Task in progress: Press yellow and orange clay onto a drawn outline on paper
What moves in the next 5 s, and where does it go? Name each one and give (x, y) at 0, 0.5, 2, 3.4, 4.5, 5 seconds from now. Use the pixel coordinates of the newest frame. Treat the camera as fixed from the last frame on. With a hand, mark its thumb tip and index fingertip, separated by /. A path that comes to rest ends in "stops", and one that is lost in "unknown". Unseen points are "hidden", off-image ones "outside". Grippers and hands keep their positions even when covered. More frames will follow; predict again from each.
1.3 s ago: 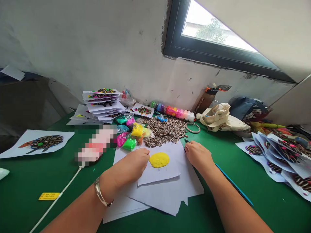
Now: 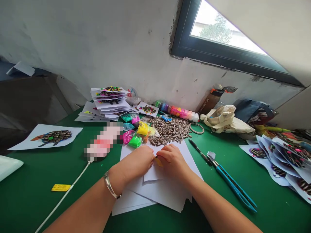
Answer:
striped sunflower seed: hidden hidden (159, 146) (168, 148) (168, 141) hidden
right hand: (158, 155)/(156, 159) (157, 155)/(156, 161) (167, 146)/(161, 147) (171, 149)/(168, 148) (171, 144)/(167, 143) (163, 161)/(154, 159)

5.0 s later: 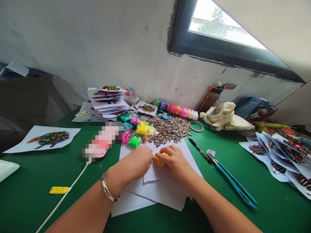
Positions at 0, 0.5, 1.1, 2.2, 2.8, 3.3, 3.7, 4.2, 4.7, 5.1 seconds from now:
striped sunflower seed: hidden hidden hidden hidden hidden hidden (167, 140) (170, 144) (166, 149) (167, 149)
left hand: (150, 160)/(150, 167) (151, 160)/(149, 167) (151, 160)/(148, 168) (153, 160)/(152, 167) (155, 159)/(152, 166) (154, 159)/(151, 167) (154, 159)/(151, 166) (155, 159)/(154, 164) (164, 168)/(166, 158) (162, 169)/(166, 157)
right hand: (162, 160)/(154, 158) (159, 161)/(154, 160) (164, 160)/(155, 157) (179, 157)/(169, 159) (176, 156)/(164, 151) (180, 147)/(172, 144) (172, 140)/(167, 141) (173, 144)/(170, 147) (170, 147)/(167, 151) (170, 149)/(168, 153)

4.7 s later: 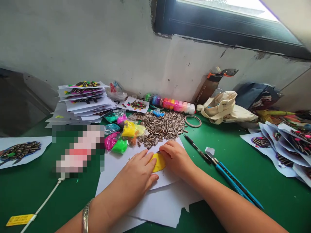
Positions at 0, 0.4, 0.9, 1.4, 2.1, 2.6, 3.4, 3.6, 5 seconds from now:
striped sunflower seed: (158, 152) (159, 152) (161, 152) (164, 153) (165, 156) (167, 157) (165, 152) (163, 154) (168, 164)
left hand: (155, 176)/(157, 163) (153, 177)/(158, 162) (152, 176)/(158, 161) (152, 175)/(158, 161) (153, 175)/(158, 161) (153, 175)/(158, 162) (153, 175)/(159, 163) (153, 174)/(159, 163) (162, 182)/(167, 165)
right hand: (162, 150)/(159, 155) (163, 152)/(161, 156) (165, 152)/(163, 157) (169, 154)/(165, 158) (170, 157)/(167, 161) (172, 158)/(170, 163) (169, 153)/(167, 159) (169, 154)/(167, 160) (172, 161)/(170, 166)

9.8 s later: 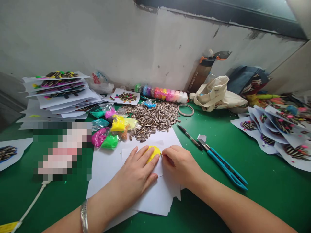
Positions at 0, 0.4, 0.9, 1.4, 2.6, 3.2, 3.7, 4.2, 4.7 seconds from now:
right hand: (167, 155)/(165, 161) (167, 156)/(165, 162) (167, 158)/(165, 163) (167, 157)/(165, 163) (169, 153)/(167, 158) (167, 152)/(165, 155) (165, 151)/(161, 156) (163, 150)/(160, 155) (162, 151)/(160, 156)

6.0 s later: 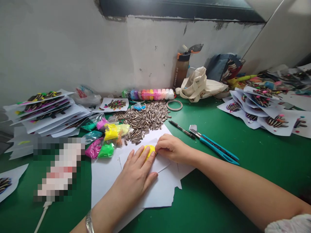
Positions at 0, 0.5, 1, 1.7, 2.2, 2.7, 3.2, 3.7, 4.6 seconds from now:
left hand: (155, 172)/(155, 152) (156, 172)/(155, 152) (156, 172)/(155, 153) (156, 173)/(155, 152) (155, 172)/(155, 153) (149, 168)/(152, 158) (148, 171)/(154, 161) (148, 170)/(154, 160) (145, 170)/(149, 163)
right hand: (157, 150)/(155, 154) (156, 151)/(155, 154) (156, 154)/(155, 158) (157, 154)/(155, 158) (158, 151)/(157, 156) (159, 150)/(158, 155) (156, 155)/(157, 161) (157, 155)/(157, 161) (158, 152)/(156, 157)

